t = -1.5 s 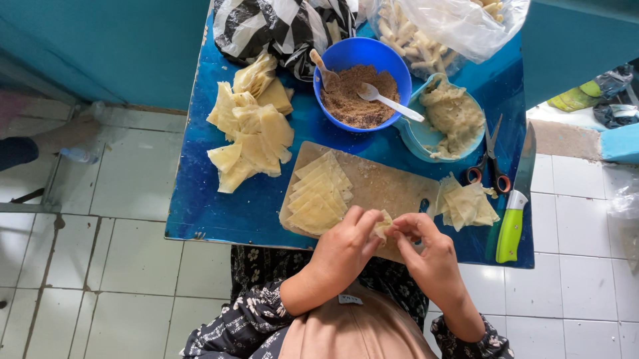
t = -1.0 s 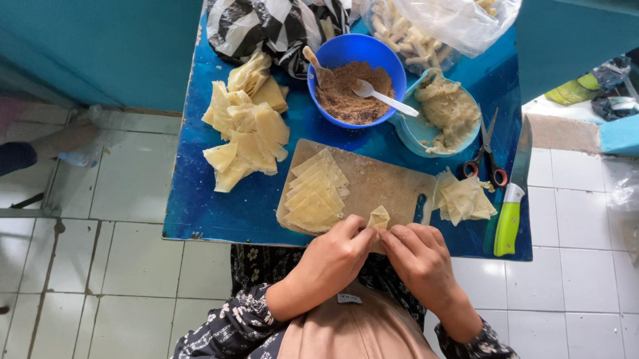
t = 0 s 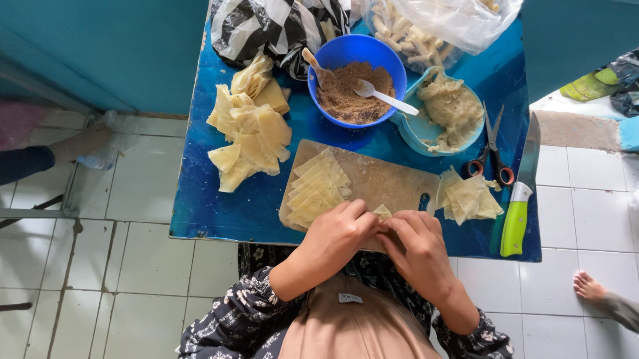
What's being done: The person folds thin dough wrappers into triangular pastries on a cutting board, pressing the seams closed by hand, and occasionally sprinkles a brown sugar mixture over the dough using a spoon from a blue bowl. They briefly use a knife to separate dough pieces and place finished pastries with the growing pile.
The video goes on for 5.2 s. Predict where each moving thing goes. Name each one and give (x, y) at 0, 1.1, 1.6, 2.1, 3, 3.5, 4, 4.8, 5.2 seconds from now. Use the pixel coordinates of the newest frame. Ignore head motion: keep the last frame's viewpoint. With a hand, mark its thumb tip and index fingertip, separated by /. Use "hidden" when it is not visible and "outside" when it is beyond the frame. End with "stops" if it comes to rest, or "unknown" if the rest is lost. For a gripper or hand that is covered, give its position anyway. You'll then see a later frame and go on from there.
white plastic spoon: (385, 99) (385, 99) (385, 99) (385, 99) (385, 99) (385, 99) (385, 95) (420, 134) (425, 241)
thin dough wrapper: hidden hidden hidden hidden (324, 210) (383, 232) (387, 228) (387, 227) (381, 227)
left hand: (372, 233)/(369, 227) (374, 226)/(377, 212) (367, 240)/(374, 214) (316, 196)/(309, 165) (311, 192)/(307, 189) (321, 206)/(318, 196) (367, 229)/(361, 226) (367, 231)/(369, 218) (363, 228)/(367, 211)
right hand: (384, 238)/(386, 224) (381, 232)/(385, 221) (390, 225)/(392, 214) (383, 213)/(383, 198) (354, 241)/(340, 222) (422, 261)/(410, 244) (406, 98)/(412, 85) (468, 151)/(465, 150) (467, 265)/(466, 256)

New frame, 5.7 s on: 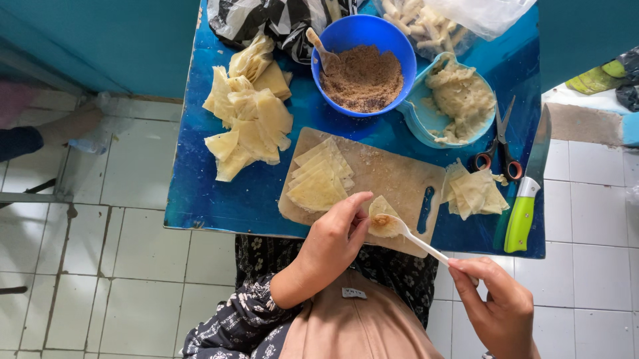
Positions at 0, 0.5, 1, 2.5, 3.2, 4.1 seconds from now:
white plastic spoon: (419, 242) (426, 220) (377, 80) (384, 79) stops
thin dough wrapper: (383, 219) (386, 221) (388, 219) (381, 212) (381, 211) (384, 205)
left hand: (367, 221)/(369, 193) (367, 219)/(373, 195) (376, 225)/(375, 220) (368, 234)/(372, 224) (371, 224)/(364, 219) (371, 235)/(385, 209)
right hand: (455, 270)/(458, 261) (473, 238)/(469, 230) (420, 90)/(419, 77) (388, 229)/(394, 226) (387, 230)/(394, 218) (391, 234)/(390, 212)

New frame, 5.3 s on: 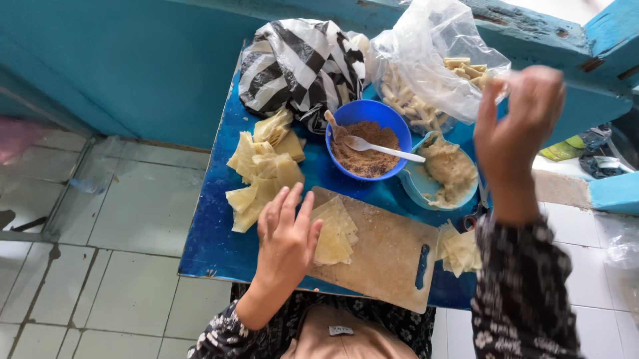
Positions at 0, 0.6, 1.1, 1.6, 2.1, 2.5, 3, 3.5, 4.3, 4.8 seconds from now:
white plastic spoon: (384, 151) (384, 151) (384, 151) (384, 151) (384, 151) (384, 151) (384, 151) (382, 142) (389, 145) (414, 180)
thin dough wrapper: hidden (328, 243) (375, 265) (372, 261) (379, 266) (374, 273) (378, 275) (387, 276) (381, 277) (379, 277)
thin dough wrapper layers: hidden hidden (370, 256) (369, 254) (378, 254) (361, 249) (331, 251) stops
left hand: (319, 223)/(309, 194) (319, 221)/(311, 219) (339, 247)/(339, 242) (356, 252)/(350, 246) (349, 254)/(352, 248) (347, 240)/(343, 234) (324, 245)/(319, 244) (368, 277)/(365, 273) (363, 275)/(366, 257) (358, 275)/(362, 258)
right hand: (497, 90)/(501, 91) (358, 273)/(343, 253) (402, 296)/(393, 280) (386, 278)/(385, 251) (400, 284)/(395, 275) (397, 293)/(393, 282) (417, 260)/(418, 246) (402, 138)/(404, 133) (407, 135)/(398, 138) (451, 178)/(438, 178)

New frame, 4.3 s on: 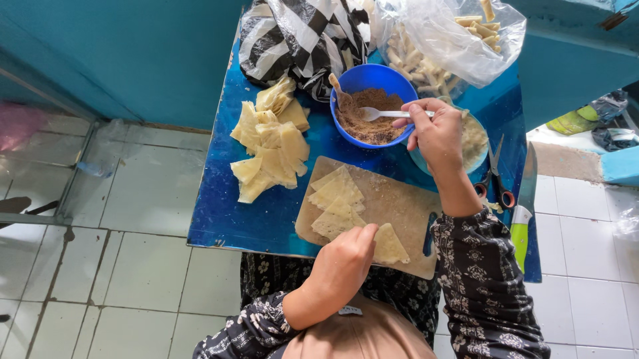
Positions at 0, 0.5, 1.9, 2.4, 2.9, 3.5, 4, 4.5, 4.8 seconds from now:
white plastic spoon: (395, 114) (422, 148) (425, 161) (391, 120) stops
left hand: (370, 246)/(373, 228) (365, 246)/(369, 229) (371, 246)/(375, 221) (381, 254)/(373, 249) (379, 256)/(374, 242) (367, 270)/(371, 256) (374, 254)/(373, 246) (377, 249)/(367, 244) (370, 245)/(368, 235)
right hand: (415, 104)/(404, 108) (460, 146)/(446, 147) (453, 194)/(451, 183) (406, 252)/(418, 251) (397, 255)/(399, 245) (390, 268)/(387, 253) (386, 263)/(388, 253) (388, 254)/(387, 245) (380, 260)/(383, 250)

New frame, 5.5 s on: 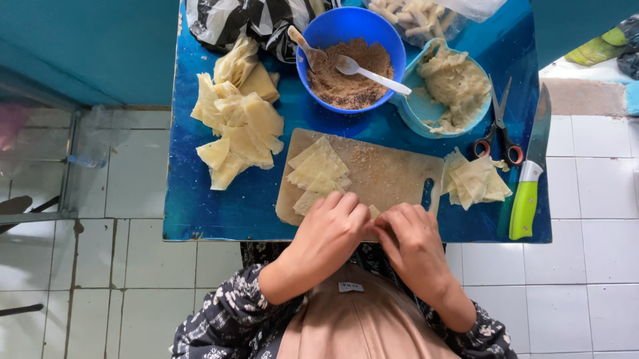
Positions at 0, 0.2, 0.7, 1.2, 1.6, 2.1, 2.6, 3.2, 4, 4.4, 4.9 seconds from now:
green-handled knife: (531, 169) (531, 169) (531, 169) (531, 169) (537, 165) (542, 163) (499, 226) (417, 200) (416, 190) (415, 185) (427, 187)
thin dough wrapper: (372, 214) (374, 212) (374, 206) (441, 104) hidden hidden hidden hidden hidden hidden hidden
left hand: (367, 224)/(365, 214) (363, 228)/(370, 210) (354, 218)/(365, 186) (306, 185)/(294, 155) (304, 178)/(298, 156) (300, 171)/(296, 151) (291, 152)/(287, 134) (299, 149)/(290, 121) (299, 160)/(290, 125) stops
right hand: (377, 228)/(381, 220) (379, 226)/(381, 216) (380, 221)/(382, 203) (455, 113)/(456, 113) outside (522, 201)/(557, 168) (499, 256)/(511, 221) (431, 239)/(425, 201) (428, 223)/(422, 190) (425, 217)/(419, 185) (436, 223)/(437, 191)

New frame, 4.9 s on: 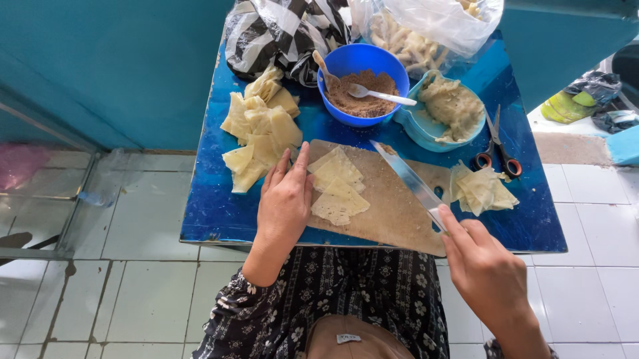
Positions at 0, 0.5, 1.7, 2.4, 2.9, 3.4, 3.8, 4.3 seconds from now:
green-handled knife: (434, 209) (479, 206) (423, 166) (442, 162) (472, 195) (538, 147) (508, 126) (510, 103)
left hand: (312, 177)/(304, 144) (352, 191)/(353, 164) (348, 107)/(351, 107) (350, 123)/(352, 124) (349, 130)/(353, 126) (359, 130)/(356, 118) (305, 187)/(301, 172) (301, 206)/(298, 190)
right hand: (447, 241)/(445, 208) (493, 230)/(483, 206) (443, 181)/(424, 171) (456, 188)/(449, 163) (487, 220)/(484, 188) (542, 178)/(556, 147) (510, 146)/(521, 137) (393, 139)/(377, 127)

